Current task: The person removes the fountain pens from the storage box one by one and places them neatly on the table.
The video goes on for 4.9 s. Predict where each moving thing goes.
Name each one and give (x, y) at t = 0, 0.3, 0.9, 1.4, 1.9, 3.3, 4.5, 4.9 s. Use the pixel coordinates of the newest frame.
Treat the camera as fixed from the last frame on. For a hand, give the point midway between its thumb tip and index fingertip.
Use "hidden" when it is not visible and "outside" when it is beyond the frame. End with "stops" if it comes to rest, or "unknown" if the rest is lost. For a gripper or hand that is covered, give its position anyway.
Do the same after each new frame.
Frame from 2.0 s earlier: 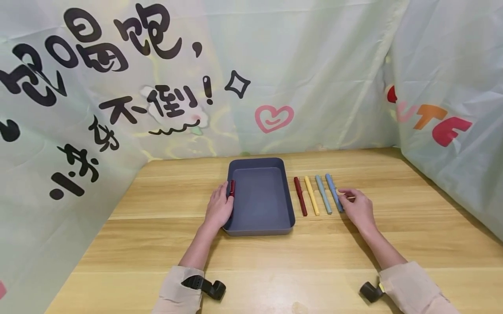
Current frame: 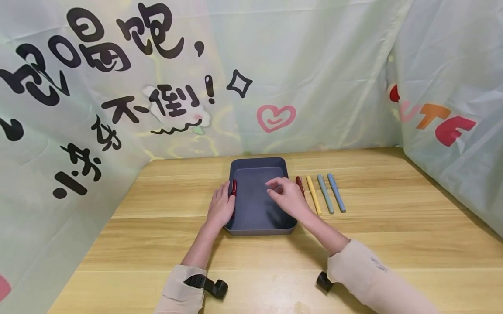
glossy dark red fountain pen: (234, 193) (234, 193) (234, 193) (235, 193) (237, 195) (243, 195) (257, 190) (266, 187)
right hand: (271, 190) (256, 192) (237, 199) (236, 203) (236, 206) (247, 203) (262, 198) (271, 197)

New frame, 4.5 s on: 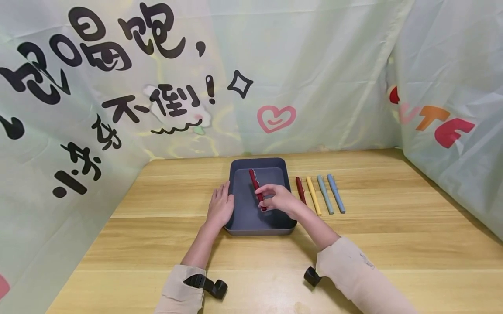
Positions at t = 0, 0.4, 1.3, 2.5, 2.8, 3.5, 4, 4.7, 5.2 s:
glossy dark red fountain pen: (257, 190) (266, 187) (295, 182) (326, 182) (334, 182) (346, 185) (347, 188) stops
right hand: (262, 199) (272, 197) (299, 191) (333, 190) (341, 190) (351, 191) (352, 195) stops

